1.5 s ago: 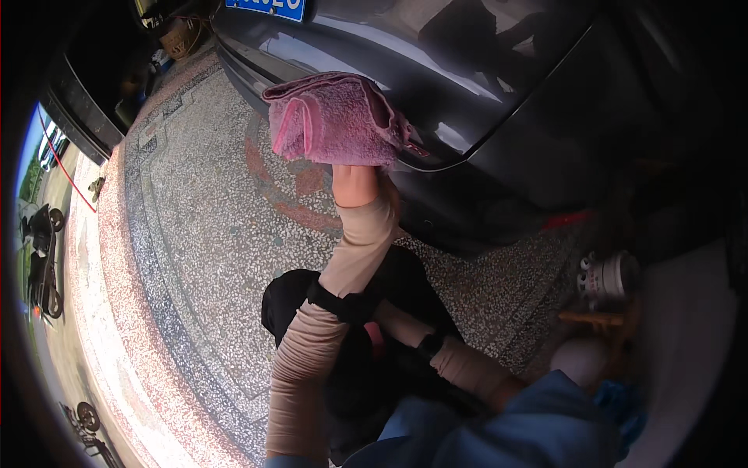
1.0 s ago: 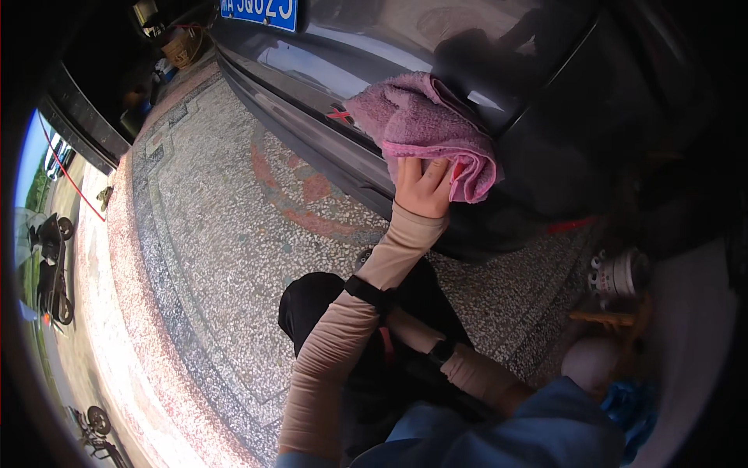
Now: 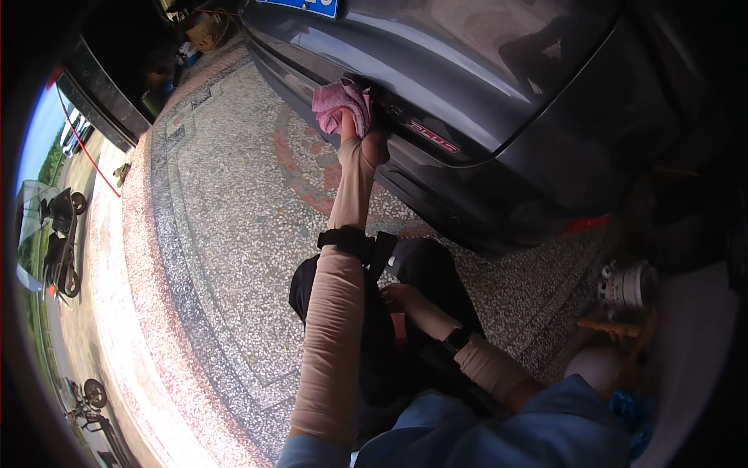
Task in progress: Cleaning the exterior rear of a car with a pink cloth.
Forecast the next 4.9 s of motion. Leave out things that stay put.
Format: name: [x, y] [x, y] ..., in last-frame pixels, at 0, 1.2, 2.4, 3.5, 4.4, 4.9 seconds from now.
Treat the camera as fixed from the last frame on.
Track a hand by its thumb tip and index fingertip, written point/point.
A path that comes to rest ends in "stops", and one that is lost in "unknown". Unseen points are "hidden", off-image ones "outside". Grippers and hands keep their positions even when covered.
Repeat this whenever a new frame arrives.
pink cloth: [342, 106] [359, 128] [279, 161] [292, 185] [281, 182] [279, 181]
left hand: [364, 117]/[360, 99] [367, 149]/[365, 118] [323, 156]/[327, 149] [318, 182]/[318, 183] [302, 188]/[305, 184] [303, 184]/[307, 180]
right hand: [389, 291]/[378, 296] [392, 288]/[381, 294] [395, 290]/[386, 294] [371, 127]/[372, 105] [386, 98]/[376, 98] [362, 110]/[354, 114]

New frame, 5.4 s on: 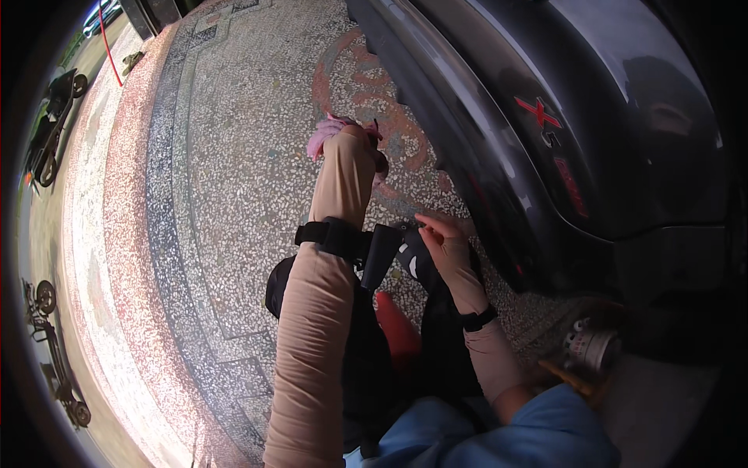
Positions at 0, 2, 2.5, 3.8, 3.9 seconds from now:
pink cloth: [337, 137] [343, 162] [351, 219] [376, 201] [376, 198]
left hand: [367, 149]/[372, 148] [377, 168]/[379, 162] [387, 234]/[383, 227] [391, 210]/[389, 205] [390, 208]/[387, 198]
right hand: [426, 231]/[421, 220] [418, 351]/[410, 335] [493, 356]/[487, 355] [692, 304]/[707, 284] [694, 293]/[710, 272]

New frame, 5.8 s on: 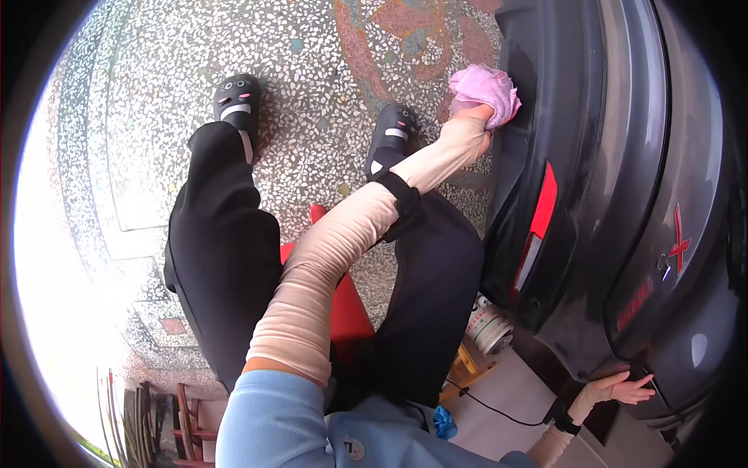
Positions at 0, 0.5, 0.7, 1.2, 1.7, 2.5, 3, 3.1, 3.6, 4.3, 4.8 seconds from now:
pink cloth: [485, 94] [500, 28] [501, 77] [496, 89] [505, 84] [499, 101] [489, 120] [490, 135] [499, 163] [452, 160] [461, 167]
left hand: [495, 130]/[496, 118] [518, 73]/[523, 48] [518, 108]/[517, 100] [510, 91]/[511, 105] [512, 88]/[511, 98] [508, 101]/[506, 115] [499, 128]/[500, 135] [492, 139]/[495, 151] [511, 167]/[509, 177] [449, 175]/[452, 169] [416, 186]/[447, 159]
right hand: [632, 373]/[654, 377] [632, 380]/[653, 381] [631, 379]/[654, 381] [632, 380]/[654, 382] [634, 383]/[655, 385] [634, 382]/[655, 383] [633, 382]/[654, 383] [632, 379]/[653, 379] [633, 386]/[655, 388] [632, 381]/[652, 380] [588, 359]/[600, 348]

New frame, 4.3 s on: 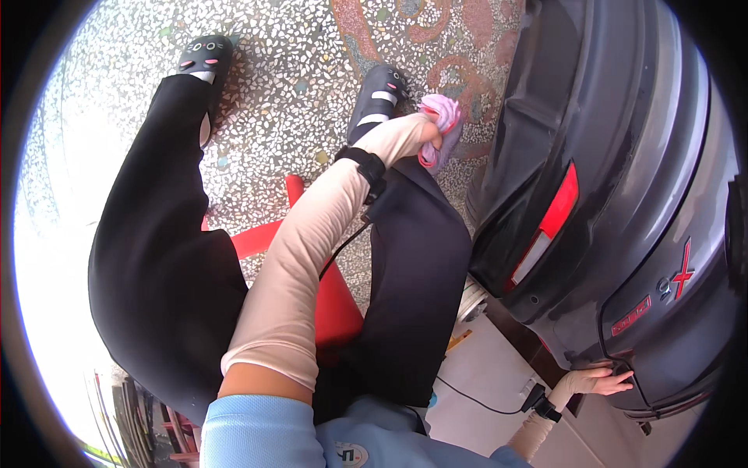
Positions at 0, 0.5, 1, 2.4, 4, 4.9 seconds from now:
pink cloth: [441, 129] [482, 159] [406, 295] [466, 134] [521, 150] [502, 138]
left hand: [438, 146]/[440, 138] [431, 184]/[464, 145] [340, 333]/[383, 262] [461, 116]/[457, 117] [408, 156]/[414, 151] [420, 200]/[418, 196]
right hand: [615, 371]/[634, 371] [579, 352]/[591, 341] [469, 303]/[444, 272] [495, 164]/[483, 142] [533, 179]/[534, 155] [521, 170]/[525, 149]

